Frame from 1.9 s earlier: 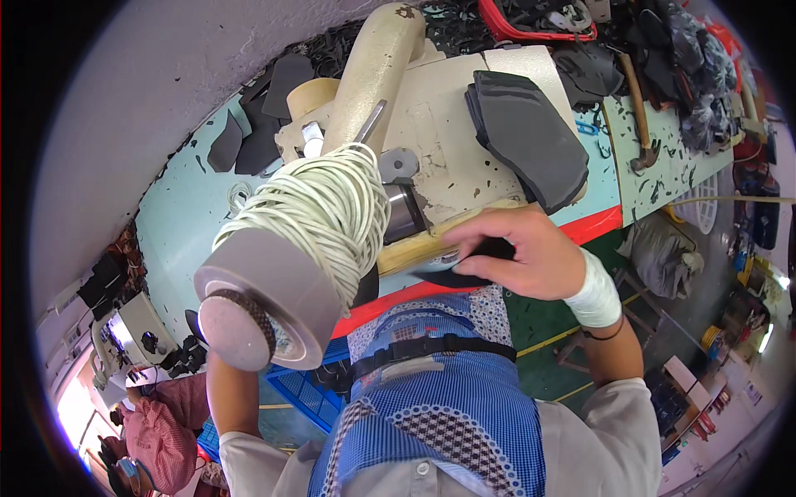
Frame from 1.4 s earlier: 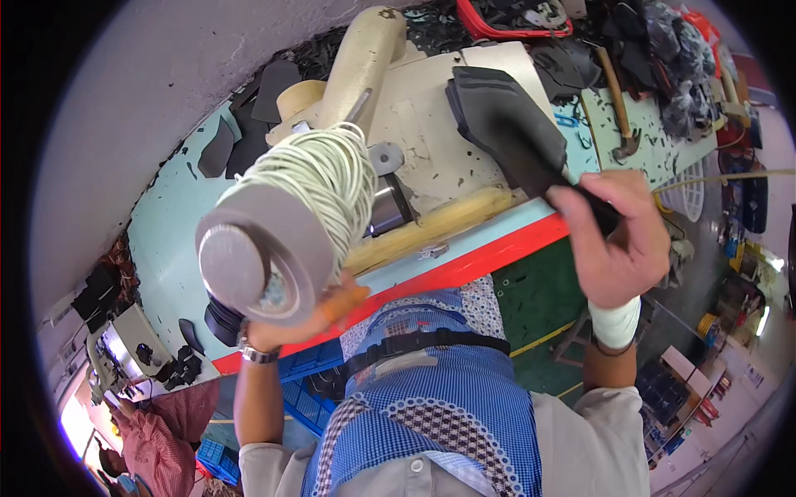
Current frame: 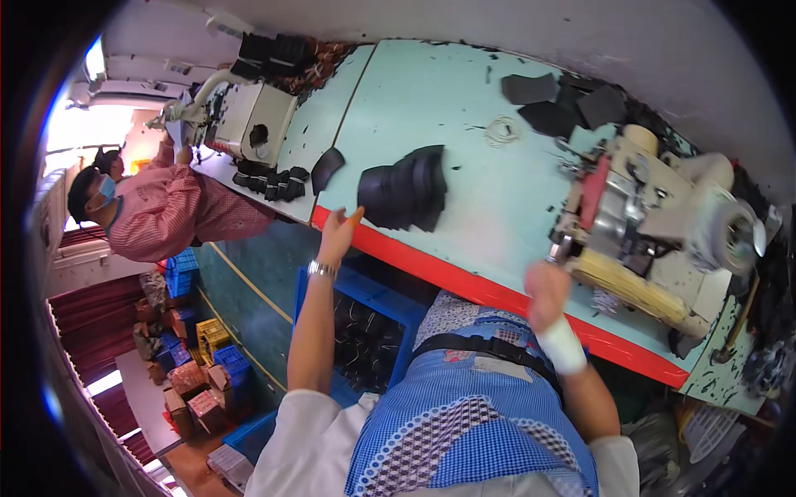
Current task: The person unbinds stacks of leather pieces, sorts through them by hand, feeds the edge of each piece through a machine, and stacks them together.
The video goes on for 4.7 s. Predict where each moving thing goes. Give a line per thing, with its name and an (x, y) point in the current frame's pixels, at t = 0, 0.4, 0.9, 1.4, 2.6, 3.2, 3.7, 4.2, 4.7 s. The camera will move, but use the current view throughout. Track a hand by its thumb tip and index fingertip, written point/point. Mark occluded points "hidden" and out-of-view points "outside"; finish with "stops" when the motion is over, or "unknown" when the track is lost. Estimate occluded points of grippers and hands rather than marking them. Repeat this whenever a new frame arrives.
stack of black leather pieces: (404, 190) (450, 199) (361, 178) (432, 192) (479, 272) (586, 319) (565, 292) (574, 291) (581, 294)
left hand: (366, 212)/(351, 209) (443, 207)/(430, 201) (355, 186)/(352, 156) (396, 184)/(404, 150) (463, 255)/(509, 199) (603, 326)/(622, 287) (590, 258)/(577, 264) (586, 247)/(584, 242) (600, 234)/(590, 246)
right hand: (526, 269)/(536, 284) (443, 188)/(447, 198) (421, 228)/(429, 229) (428, 219)/(433, 173) (510, 283)/(480, 259) (609, 356)/(601, 326) (603, 315)/(585, 306) (611, 315)/(596, 304) (613, 320)/(605, 305)

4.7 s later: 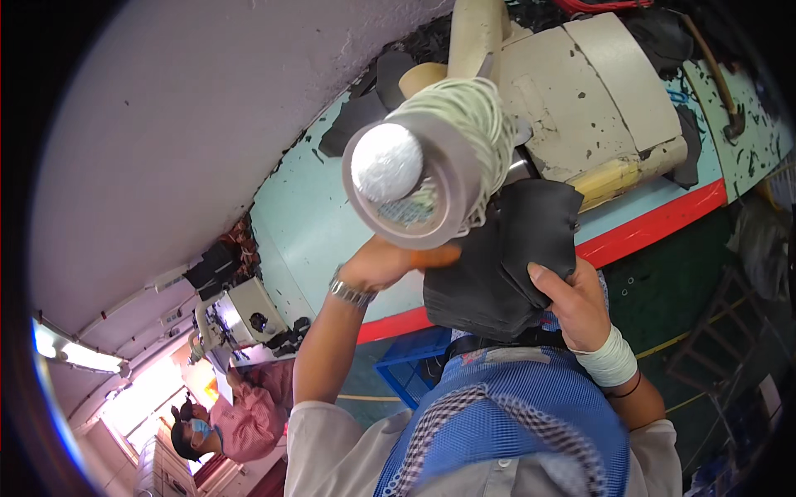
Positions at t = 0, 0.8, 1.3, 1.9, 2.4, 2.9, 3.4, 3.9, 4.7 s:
stack of black leather pieces: (504, 261) (512, 259) (514, 257) (520, 255) (520, 252) (525, 245) (531, 243) (535, 243) (539, 294)
left hand: (448, 217)/(456, 230) (457, 236)/(439, 240) (457, 237)/(452, 244) (461, 225)/(465, 224) (454, 223)/(469, 226) (458, 231)/(467, 241) (465, 240)/(471, 242) (473, 224)/(478, 231) (519, 334)/(541, 237)
right hand: (536, 269)/(521, 259) (546, 267)/(541, 239) (546, 271)/(542, 243) (551, 272)/(553, 239) (550, 270)/(549, 241) (553, 266)/(561, 231) (557, 264)/(566, 227) (554, 272)/(574, 234) (604, 320)/(595, 256)

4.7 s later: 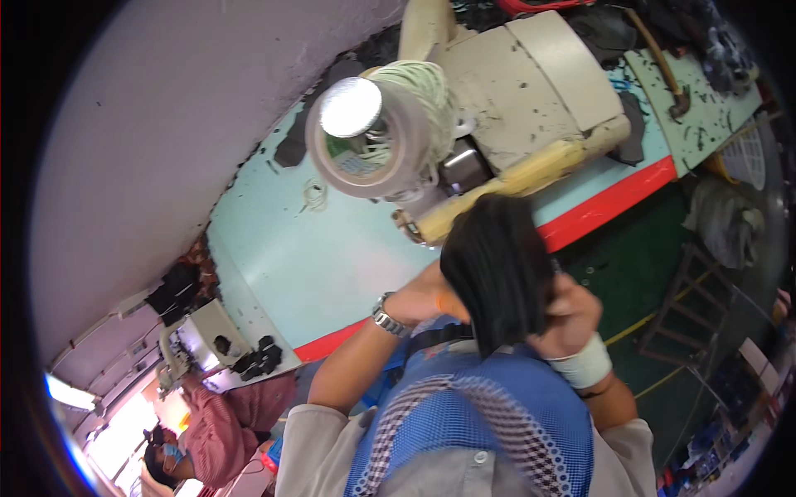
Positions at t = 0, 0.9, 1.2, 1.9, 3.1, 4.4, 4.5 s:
stack of black leather pieces: (498, 273) (432, 340) (440, 301) (466, 261) (430, 312) (453, 270) (459, 263)
left hand: (482, 312)/(492, 221) (381, 324)/(450, 266) (400, 303)/(413, 232) (415, 226)/(429, 213) (396, 302)/(409, 283) (411, 234)/(406, 219) (419, 235)/(416, 214)
right hand: (565, 290)/(548, 233) (456, 369)/(431, 318) (485, 317)/(463, 282) (501, 232)/(491, 234) (503, 215)/(510, 215) (480, 244)/(469, 244) (485, 237)/(475, 237)

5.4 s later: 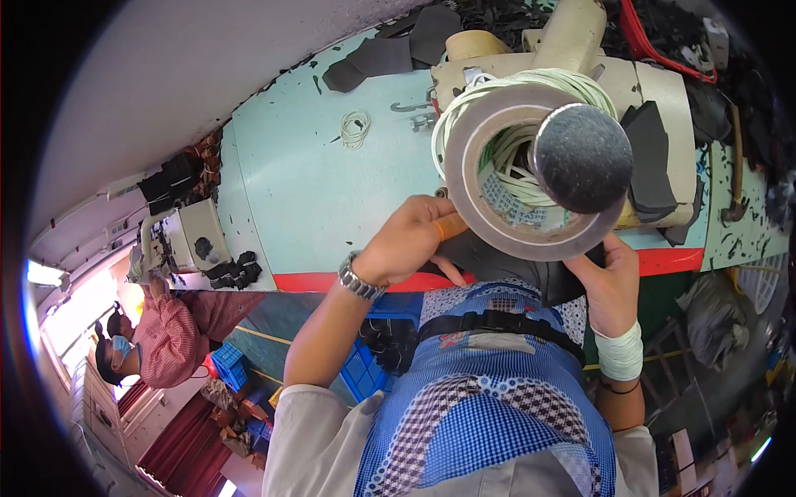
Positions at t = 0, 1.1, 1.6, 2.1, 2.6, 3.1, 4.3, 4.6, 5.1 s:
stack of black leather pieces: (516, 267) (436, 272) (449, 266) (490, 304) (487, 310) (480, 262) (476, 281) (486, 293) (488, 259)
left hand: (458, 219)/(482, 213) (473, 223)/(482, 239) (437, 277)/(425, 248) (388, 356)/(450, 252) (439, 312)/(485, 230) (452, 227)/(464, 233) (451, 232)/(459, 238) (463, 255)/(464, 259) (458, 225)/(471, 223)
right hand: (562, 247)/(562, 229) (583, 247)/(598, 217) (580, 184)/(584, 162) (507, 319)/(499, 284) (523, 335)/(498, 297) (518, 263)/(509, 254) (666, 226)/(681, 179) (550, 273)/(567, 232) (521, 263)/(508, 249)

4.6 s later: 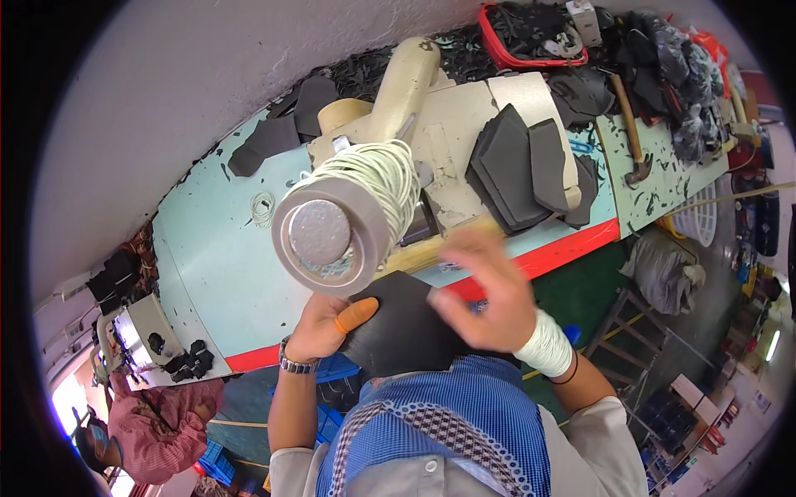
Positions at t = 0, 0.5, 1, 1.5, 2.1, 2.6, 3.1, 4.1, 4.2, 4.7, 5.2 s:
stack of black leather pieces: (400, 326) (394, 296) (416, 292) (407, 287) (410, 291) (412, 290) (420, 290) (537, 127) (524, 153) (538, 170) (480, 295)
small stack of black leather pieces: (507, 169) (507, 169) (507, 169) (507, 169) (507, 169) (507, 169) (507, 169) (492, 163) hidden hidden hidden
left hand: (369, 299)/(375, 302) (360, 274)/(374, 270) (366, 266)/(382, 276) (351, 260)/(373, 271) (357, 262)/(376, 267) (354, 263)/(374, 273) (357, 265)/(368, 284) (483, 223)/(483, 201) (519, 175)/(537, 136) (573, 201)/(534, 148) (435, 321)/(422, 291)
right hand: (445, 293)/(449, 253) (422, 292)/(411, 283) (447, 280)/(440, 264) (445, 275)/(439, 254) (450, 274)/(445, 254) (451, 272)/(448, 254) (451, 271)/(451, 253) (519, 169)/(551, 137) (504, 178)/(522, 127) (556, 200)/(539, 160) (470, 288)/(449, 250)

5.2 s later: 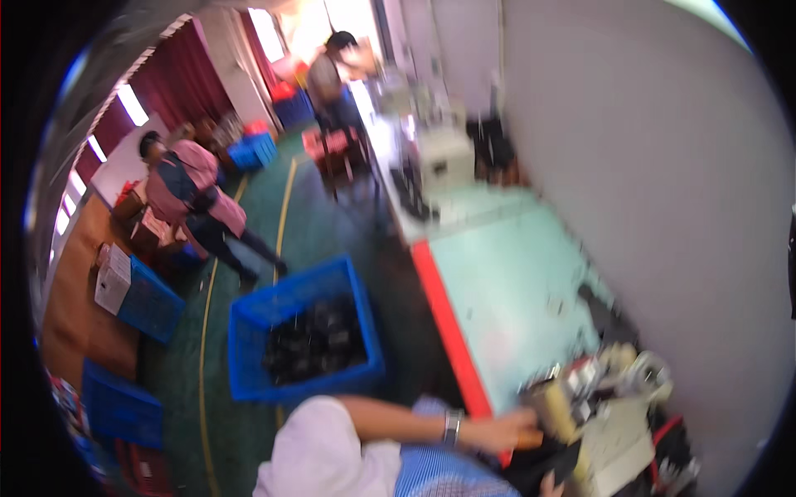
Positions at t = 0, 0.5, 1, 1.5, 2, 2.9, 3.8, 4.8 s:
stack of black leather pieces: (541, 466) (490, 396) (449, 328) (440, 341) (446, 364) (520, 418) (536, 386) (513, 400)
left hand: (538, 441)/(542, 431) (458, 305)/(461, 311) (448, 312)/(464, 332) (431, 346)/(438, 341) (414, 358)/(440, 352) (542, 403)/(529, 404) (563, 392)/(558, 396) (523, 367)/(538, 374)
right hand: (549, 459)/(556, 443) (509, 398)/(524, 382) (455, 329)/(469, 327) (475, 324)/(468, 324) (492, 370)/(483, 354) (530, 452)/(525, 449) (571, 458)/(575, 455) (577, 443)/(591, 437)

